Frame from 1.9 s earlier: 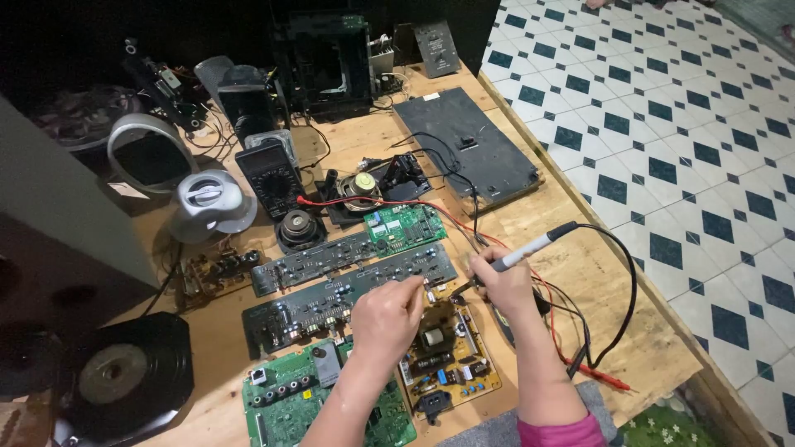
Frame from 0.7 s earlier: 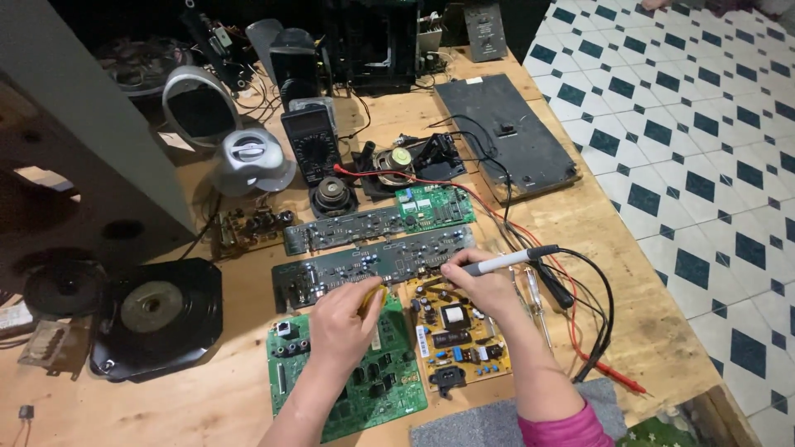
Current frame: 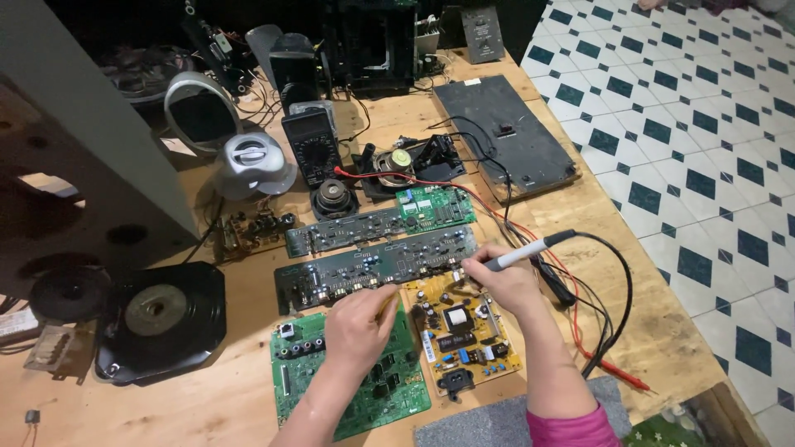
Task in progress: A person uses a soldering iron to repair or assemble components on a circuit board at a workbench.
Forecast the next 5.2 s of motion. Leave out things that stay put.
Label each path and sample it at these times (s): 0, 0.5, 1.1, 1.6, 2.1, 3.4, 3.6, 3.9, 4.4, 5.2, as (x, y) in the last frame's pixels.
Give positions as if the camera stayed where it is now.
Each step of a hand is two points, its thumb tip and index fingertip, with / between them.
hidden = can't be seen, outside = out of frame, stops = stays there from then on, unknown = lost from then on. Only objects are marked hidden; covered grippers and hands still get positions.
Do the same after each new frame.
right hand: (464, 264)/(469, 274) (472, 258)/(477, 266) (482, 268)/(487, 280) (478, 270)/(486, 283) (465, 276)/(471, 285) (469, 263)/(472, 269) (455, 273)/(458, 273) (454, 272)/(458, 273) (452, 272)/(455, 273) (454, 273)/(461, 279)

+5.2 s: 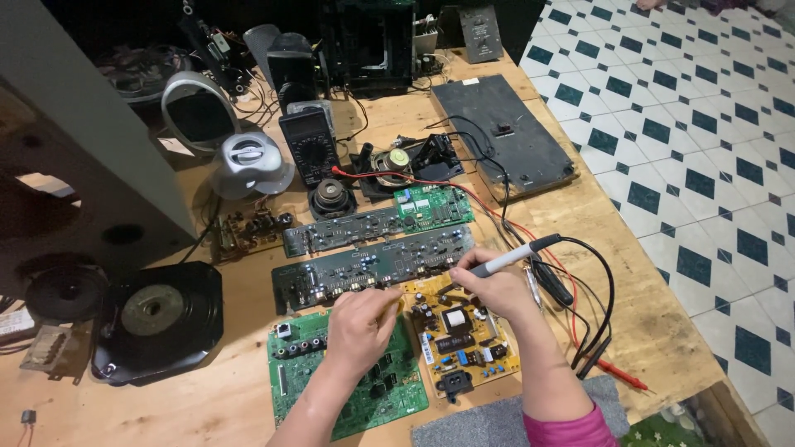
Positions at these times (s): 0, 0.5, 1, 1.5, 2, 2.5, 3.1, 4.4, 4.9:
white and grey soldering iron: (497, 263) (509, 263) (489, 270) (487, 272) (481, 274) (471, 281) (481, 278) (491, 275) (484, 277)
left hand: (398, 302)/(403, 297) (387, 302)/(397, 294) (379, 304)/(393, 297) (370, 302)/(384, 300) (374, 302)/(387, 300) (372, 307)/(384, 303) (372, 306)/(386, 304) (384, 308)/(396, 308) (398, 312)/(407, 307)
right hand: (452, 273)/(459, 279) (459, 270)/(463, 276) (441, 279)/(447, 283) (438, 281)/(445, 284) (433, 285)/(439, 288) (424, 294)/(430, 298) (433, 290)/(439, 293) (442, 285)/(449, 289) (441, 289)/(446, 293)

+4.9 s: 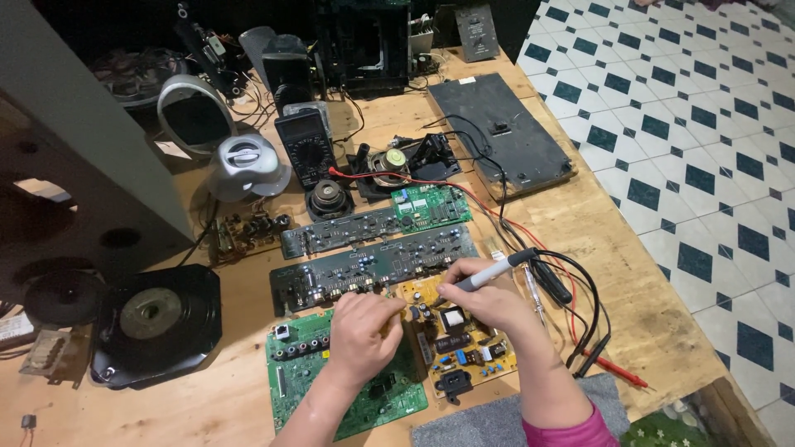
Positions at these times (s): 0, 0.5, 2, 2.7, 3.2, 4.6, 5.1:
white and grey soldering iron: (482, 277) (484, 277) (470, 295) (477, 294) (469, 294) (465, 300) (465, 300)
right hand: (440, 289)/(445, 293) (441, 287)/(446, 291) (430, 300)/(448, 310) (434, 299)/(450, 309) (429, 303)/(444, 310) (428, 309)/(444, 318) (428, 310)/(445, 318)

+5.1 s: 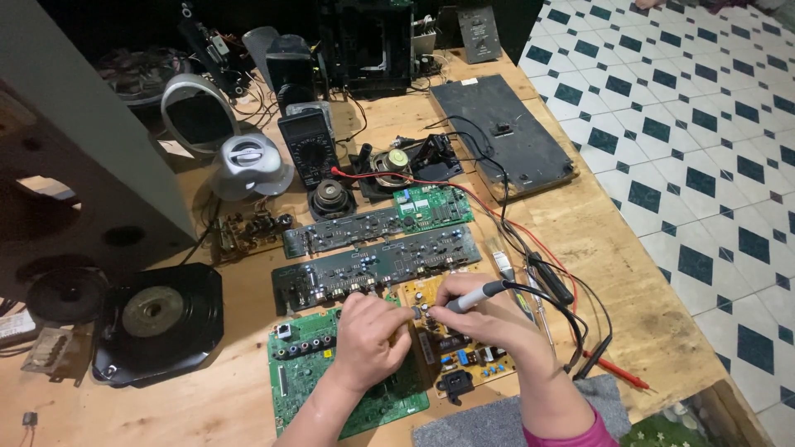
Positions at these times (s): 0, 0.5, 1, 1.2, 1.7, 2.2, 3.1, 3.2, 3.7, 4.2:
small yellow spool of solder wire: (394, 335) (384, 325) (380, 322) (381, 322) (378, 322) (384, 325) (400, 345) stops
left hand: (402, 321)/(413, 319) (387, 316)/(398, 317) (382, 314)/(393, 313) (384, 314)/(395, 314) (382, 314)/(393, 313) (387, 319)/(398, 320) (405, 329)/(422, 327) stops

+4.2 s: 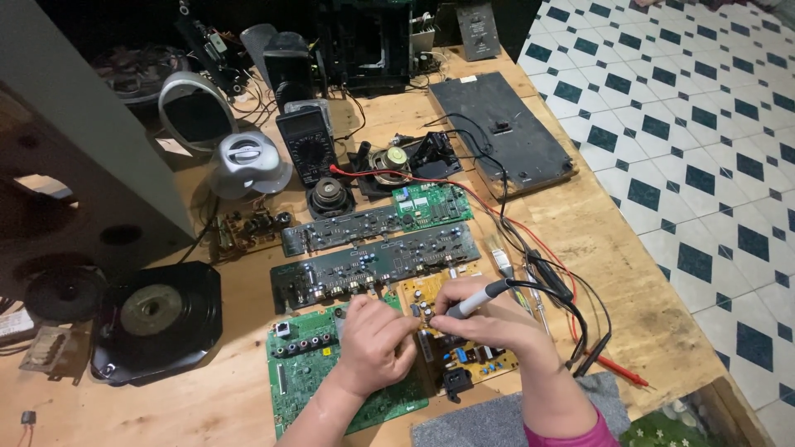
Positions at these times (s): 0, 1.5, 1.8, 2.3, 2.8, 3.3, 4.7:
white and grey soldering iron: (468, 303) (468, 298) (471, 299) (476, 297) (478, 297) (489, 291) (534, 315)
small yellow spool of solder wire: (399, 344) (390, 330) (389, 330) (392, 335) (389, 333) (360, 343) (383, 354)
left hand: (403, 327)/(416, 328) (393, 325)/(401, 325) (391, 325)/(400, 325) (395, 331)/(406, 331) (394, 329)/(404, 328) (366, 337)/(377, 330) (390, 346)/(402, 344)
right hand: (430, 323)/(445, 326) (427, 323)/(438, 325) (429, 324)/(441, 325) (433, 325)/(444, 326) (435, 325)/(443, 326) (435, 319)/(448, 324) (480, 327)/(483, 336)

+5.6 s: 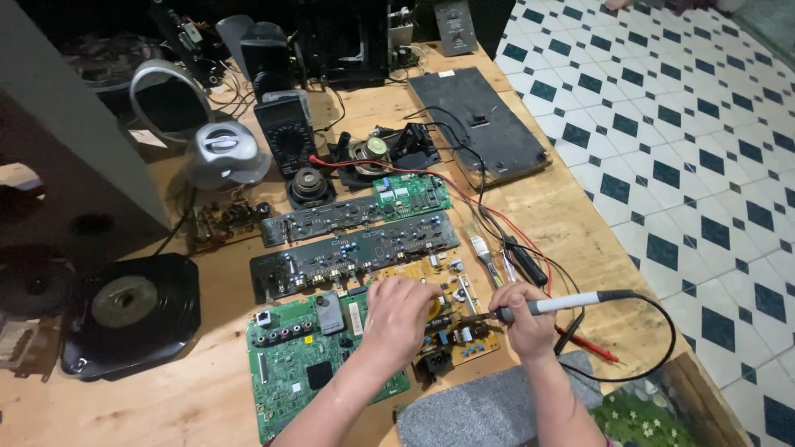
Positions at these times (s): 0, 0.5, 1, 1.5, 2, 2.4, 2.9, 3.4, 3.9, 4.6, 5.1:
small yellow spool of solder wire: (430, 307) (437, 309) (440, 311) (439, 311) (440, 307) (436, 308) (435, 305) (435, 306) (436, 306) (425, 339) hidden
left hand: (429, 299)/(436, 296) (414, 303)/(441, 302) (425, 304)/(445, 300) (417, 306)/(442, 301) (421, 299)/(441, 300) (419, 298)/(438, 300) (421, 295)/(438, 298) (422, 296)/(438, 297) (431, 294)/(441, 297) (425, 321)/(432, 330) (419, 317)/(427, 331)
right hand: (513, 287)/(503, 306) (507, 294)/(494, 307) (506, 297)/(492, 308) (505, 296)/(491, 305) (502, 297)/(490, 302) stops

